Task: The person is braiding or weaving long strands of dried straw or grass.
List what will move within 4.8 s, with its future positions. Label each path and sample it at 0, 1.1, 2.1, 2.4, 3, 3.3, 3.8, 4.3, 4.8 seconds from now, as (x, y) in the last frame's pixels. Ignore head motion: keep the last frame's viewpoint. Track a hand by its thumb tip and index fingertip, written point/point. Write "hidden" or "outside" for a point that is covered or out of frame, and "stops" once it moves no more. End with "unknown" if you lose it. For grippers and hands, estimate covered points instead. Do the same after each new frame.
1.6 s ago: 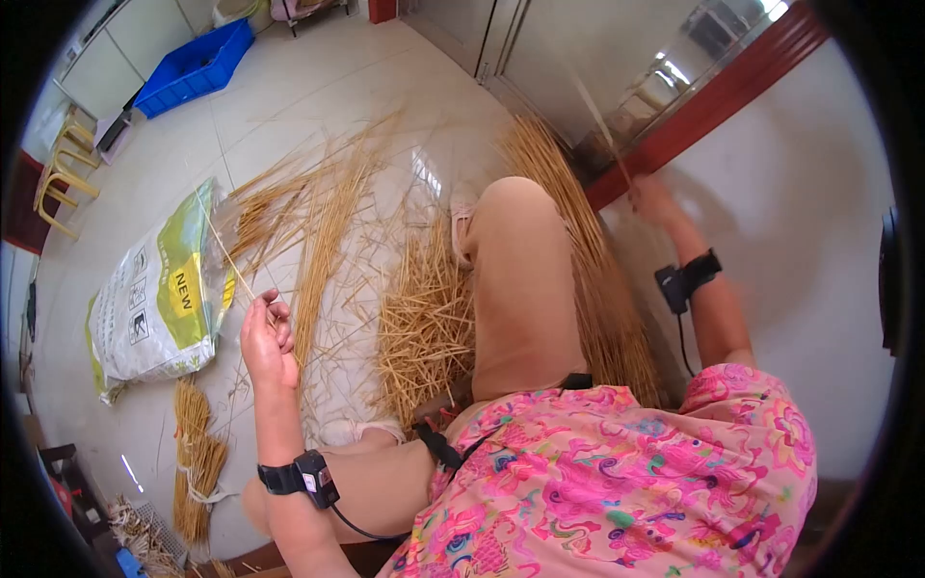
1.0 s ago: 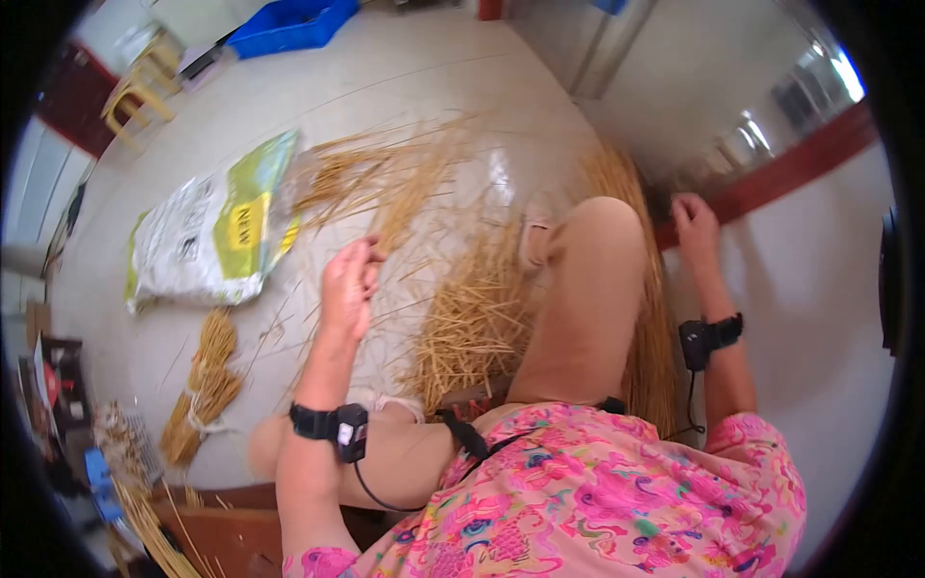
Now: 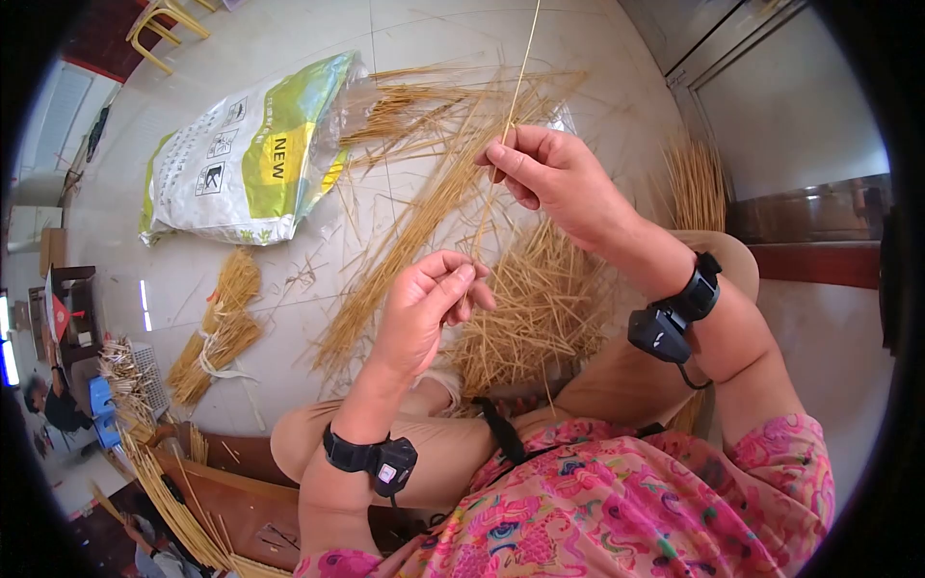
thin dried straw stalk: (513, 113) (499, 140) (476, 167) (481, 150) (526, 105) (493, 133) (467, 149) (463, 149) (475, 155)
left hand: (468, 267)/(482, 271) (475, 274)/(472, 272) (449, 247)/(448, 249) (443, 246)/(445, 247) (438, 267)/(437, 263) (479, 255)/(482, 250) (469, 255)/(477, 255) (464, 252)/(476, 255) (462, 261)/(468, 263)
right hand: (491, 151)/(484, 170) (478, 182)/(475, 186) (461, 225)/(469, 229) (468, 201)/(473, 205) (514, 129)/(512, 144) (485, 167)/(489, 182) (466, 206)/(470, 217) (464, 209)/(469, 222) (472, 196)/(473, 200)

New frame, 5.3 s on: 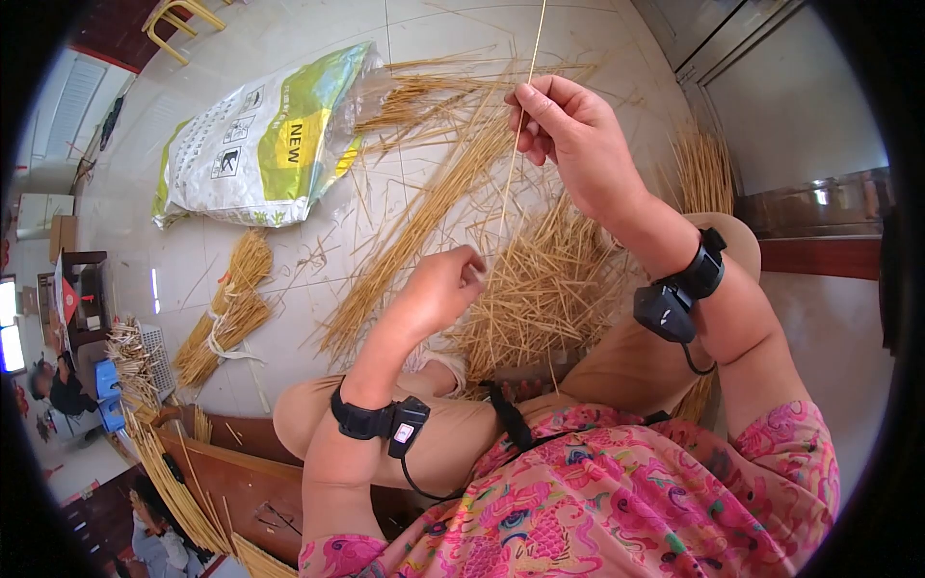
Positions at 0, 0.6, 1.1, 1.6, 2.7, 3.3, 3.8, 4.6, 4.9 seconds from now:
thin dried straw stalk: (528, 87) (490, 103) (490, 121) (811, 236) hidden hidden hidden hidden hidden
left hand: (481, 280)/(477, 278) (487, 235)/(492, 236) (480, 228)/(475, 213) (438, 212)/(430, 196) (399, 279)/(398, 277) (386, 260)/(376, 253) (402, 263)/(395, 252) (398, 269)/(391, 260) (402, 250)/(396, 246)
right hand: (524, 90)/(512, 106) (486, 147)/(482, 160) (479, 165)/(486, 175) (810, 247)/(808, 239) (704, 164)/(682, 136) (497, 138)/(494, 129) (505, 113)/(507, 108) stops

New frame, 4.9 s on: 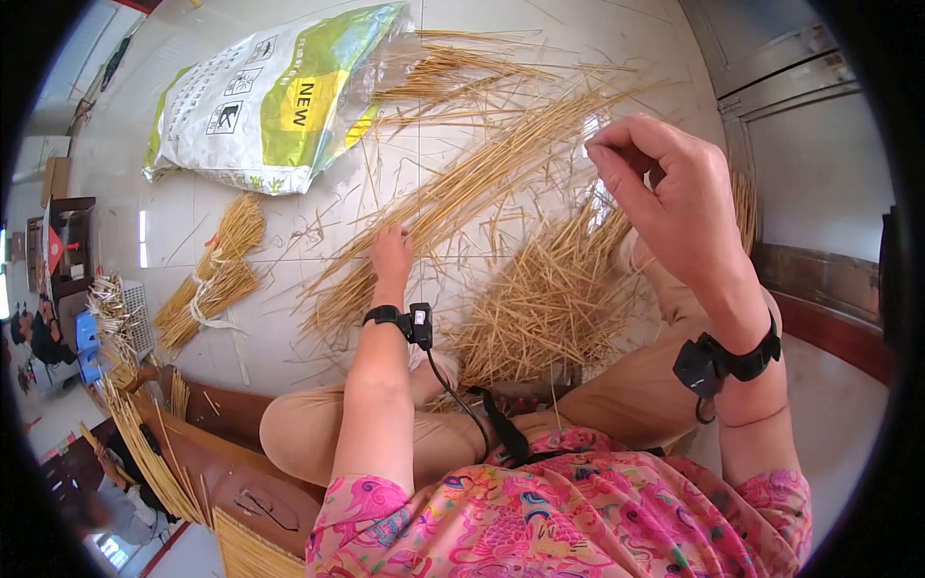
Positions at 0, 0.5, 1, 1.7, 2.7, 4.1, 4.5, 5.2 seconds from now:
long golden straw stalk: hidden (472, 168) (408, 151) (603, 125) (544, 135) (516, 144) stops
left hand: (408, 239)/(402, 234) (407, 230)/(403, 227) (300, 214)/(300, 210) (498, 244)/(518, 235) (506, 262)/(520, 266) (509, 270)/(515, 276) (508, 265)/(517, 279) (492, 263)/(519, 277)
right hand: (607, 157)/(611, 147) (607, 153)/(611, 148) (581, 204)/(584, 197) (632, 84)/(616, 105) (522, 235)/(514, 239) (516, 262)/(517, 267) (517, 257)/(519, 268) (513, 254)/(514, 270)

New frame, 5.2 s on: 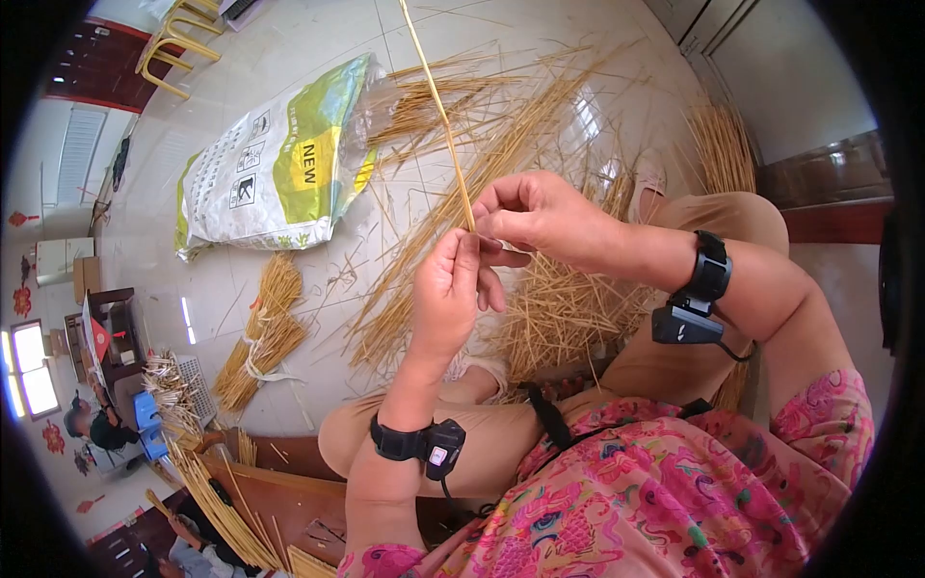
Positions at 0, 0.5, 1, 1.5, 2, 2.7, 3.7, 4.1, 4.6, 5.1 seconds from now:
long golden straw stalk: (449, 137) (449, 140) (418, 142) (529, 97) (483, 140) (470, 165) (480, 140) (479, 143) (468, 160) (472, 139)
left hand: (467, 234)/(498, 244) (460, 240)/(489, 250) (448, 236)/(474, 247) (522, 261)/(529, 269) (486, 229)/(502, 229) (476, 226)/(493, 231) (475, 236)/(484, 229) (476, 234)/(486, 232) (463, 238)/(500, 246) (469, 230)/(487, 238)
right hand: (474, 219)/(483, 234) (474, 214)/(477, 229) (548, 224)/(555, 213) (505, 85)/(506, 100) (476, 198)/(484, 203) (476, 213)/(484, 215) (480, 212)/(484, 210) (480, 215)/(483, 214) (472, 222)/(482, 228) (478, 223)/(480, 219)

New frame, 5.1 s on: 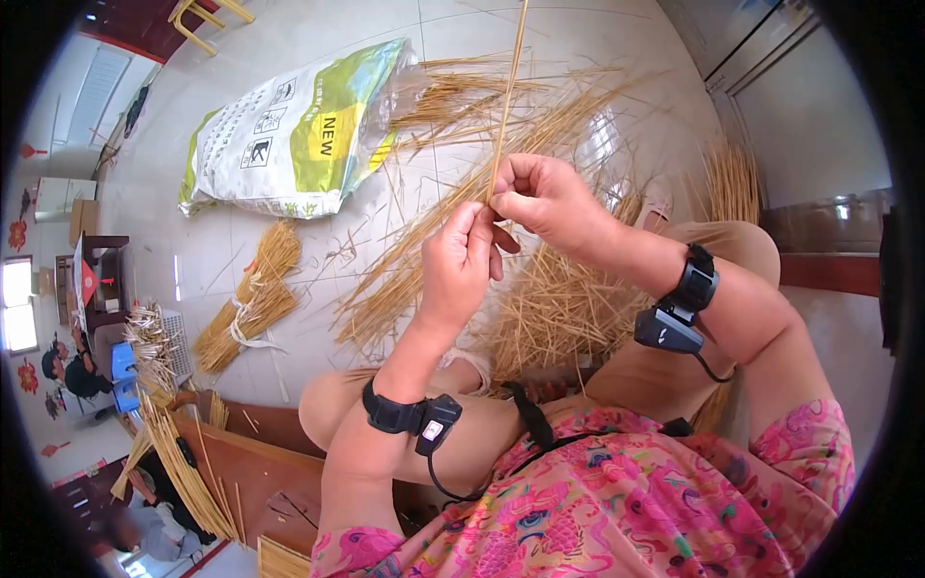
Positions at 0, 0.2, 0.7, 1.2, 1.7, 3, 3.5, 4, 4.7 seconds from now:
long golden straw stalk: (503, 127) (501, 127) (484, 130) (483, 129) (497, 131) (420, 124) (480, 123) (496, 125) (414, 114)
left hand: (486, 212)/(502, 224) (489, 212)/(503, 229) (479, 217)/(505, 238) (484, 214)/(507, 230) (481, 218)/(505, 247) (442, 199)/(464, 213) (481, 209)/(498, 227) (491, 213)/(506, 232) (431, 195)/(455, 210)
right hand: (496, 206)/(499, 203) (498, 209)/(501, 206) (496, 208)/(499, 214) (497, 208)/(500, 208) (493, 207)/(504, 219) (516, 249)/(515, 252) (498, 193)/(498, 195) (499, 191)/(507, 198) (556, 249)/(559, 244)

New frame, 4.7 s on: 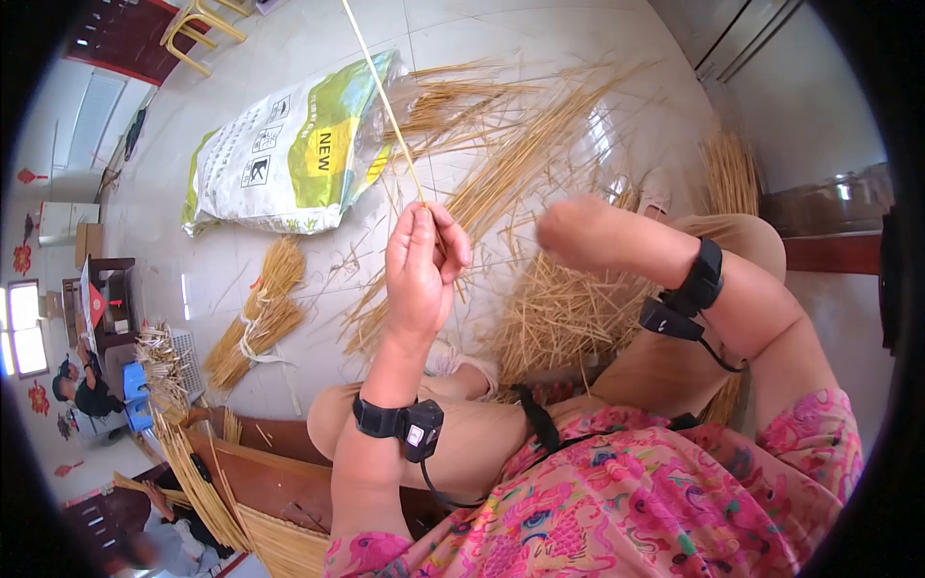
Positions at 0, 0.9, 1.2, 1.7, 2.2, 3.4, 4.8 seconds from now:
long golden straw stalk: (397, 130) (503, 94) (524, 102) (512, 114) (507, 110) (511, 107) (533, 108)
left hand: (419, 207)/(444, 221) (466, 209)/(468, 202) (467, 212)/(467, 207) (467, 214)/(464, 215) (467, 212)/(465, 216) (468, 213)/(469, 217) (477, 214)/(475, 219)
right hand: (551, 251)/(553, 246) (484, 177)/(476, 179) (491, 166)/(487, 170) (477, 204)/(478, 207) (481, 201)/(481, 205) (480, 202)/(481, 203) (488, 204)/(487, 207)

